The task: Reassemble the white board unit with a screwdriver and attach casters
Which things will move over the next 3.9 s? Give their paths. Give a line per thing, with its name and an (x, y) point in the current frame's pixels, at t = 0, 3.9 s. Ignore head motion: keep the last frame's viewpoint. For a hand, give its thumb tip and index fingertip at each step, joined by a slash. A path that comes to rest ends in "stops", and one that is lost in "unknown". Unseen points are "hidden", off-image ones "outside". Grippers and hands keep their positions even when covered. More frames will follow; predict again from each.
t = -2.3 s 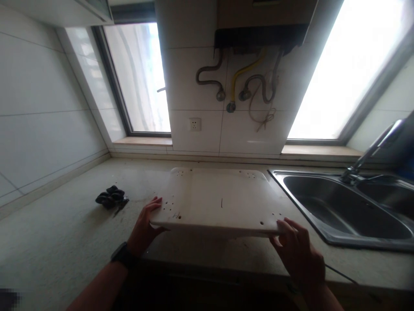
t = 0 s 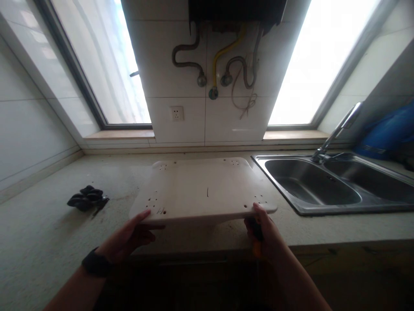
left hand: (153, 214)/(155, 219) (160, 215)/(162, 205)

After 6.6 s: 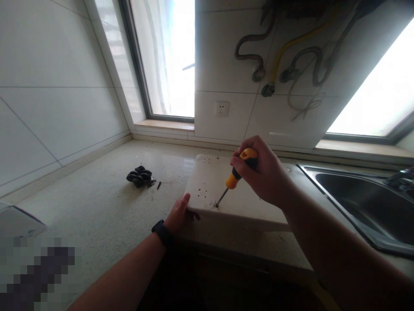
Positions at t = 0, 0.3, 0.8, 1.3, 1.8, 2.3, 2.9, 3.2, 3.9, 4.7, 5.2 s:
orange and black screwdriver: (233, 179) (223, 180) (225, 174) (224, 175) (228, 175) (232, 175) (233, 177) (226, 176) (230, 172) stops
left hand: (190, 193)/(198, 201) (190, 193)/(198, 200) (190, 195)/(199, 200) (190, 195)/(199, 200) (204, 210)/(200, 200) stops
right hand: (232, 160)/(240, 156) (220, 163)/(216, 155) (227, 158)/(213, 137) (227, 157)/(215, 136) (233, 154)/(227, 139) (230, 152)/(237, 150) (236, 151)/(237, 149) (231, 157)/(228, 143) (231, 149)/(236, 143) (236, 159)/(247, 140) (239, 160)/(243, 137)

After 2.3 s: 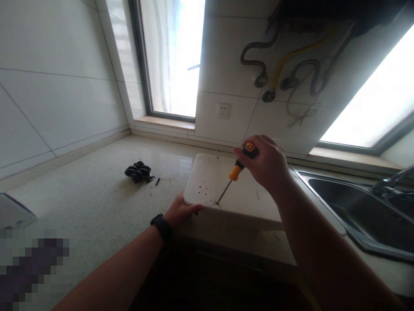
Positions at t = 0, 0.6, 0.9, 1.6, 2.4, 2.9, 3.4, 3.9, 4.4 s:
right hand: (235, 150)/(242, 149) (241, 149)/(241, 148) (237, 154)/(234, 141) (235, 148)/(240, 142) (239, 158)/(251, 140) (243, 158)/(248, 137) (247, 154)/(246, 139) (231, 155)/(241, 137) (230, 163)/(227, 142)

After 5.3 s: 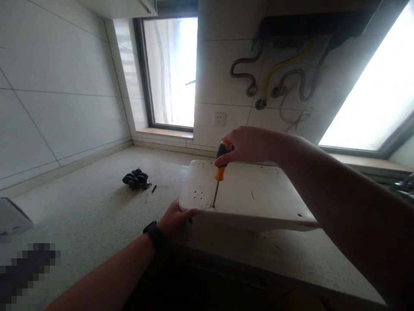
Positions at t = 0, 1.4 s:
right hand: (214, 166)/(231, 156) (216, 156)/(213, 143)

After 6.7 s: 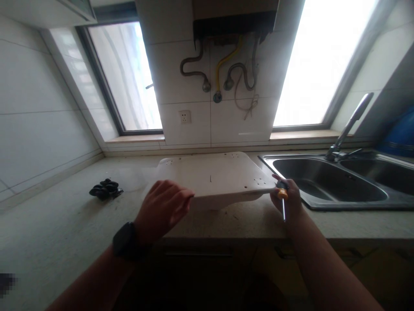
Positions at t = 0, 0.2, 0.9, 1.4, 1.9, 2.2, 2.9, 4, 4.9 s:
white board unit: (208, 175) (208, 177) (205, 180) (203, 180) (204, 179) (201, 179) (199, 178) stops
orange and black screwdriver: (282, 195) (283, 198) (288, 212) (286, 213) (283, 210) (295, 197) (255, 163) (229, 163) (234, 161)
left hand: (187, 200)/(193, 196) (216, 209)/(221, 207) (236, 195)/(236, 191) (234, 198)/(235, 194) (227, 209)/(235, 191) (184, 205)/(193, 193) (181, 205)/(188, 194) stops
right hand: (279, 182)/(280, 177) (275, 181)/(271, 177) (268, 189)/(265, 188) (267, 188)/(264, 187) (269, 185)/(267, 184) (301, 180)/(299, 181) (262, 143)/(272, 134) (223, 153)/(217, 140) (236, 151)/(222, 135)

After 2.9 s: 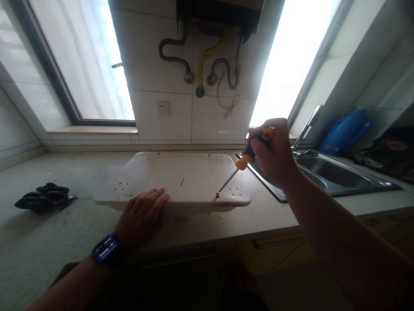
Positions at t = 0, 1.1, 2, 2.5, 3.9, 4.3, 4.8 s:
orange and black screwdriver: (244, 162) (219, 162) (224, 160) (219, 161) (226, 161) stops
right hand: (251, 141)/(263, 132) (212, 151)/(206, 135) (226, 148)/(211, 130) (214, 145)/(206, 127) (232, 146)/(218, 125) (221, 139)/(224, 131) (218, 142)/(224, 133)

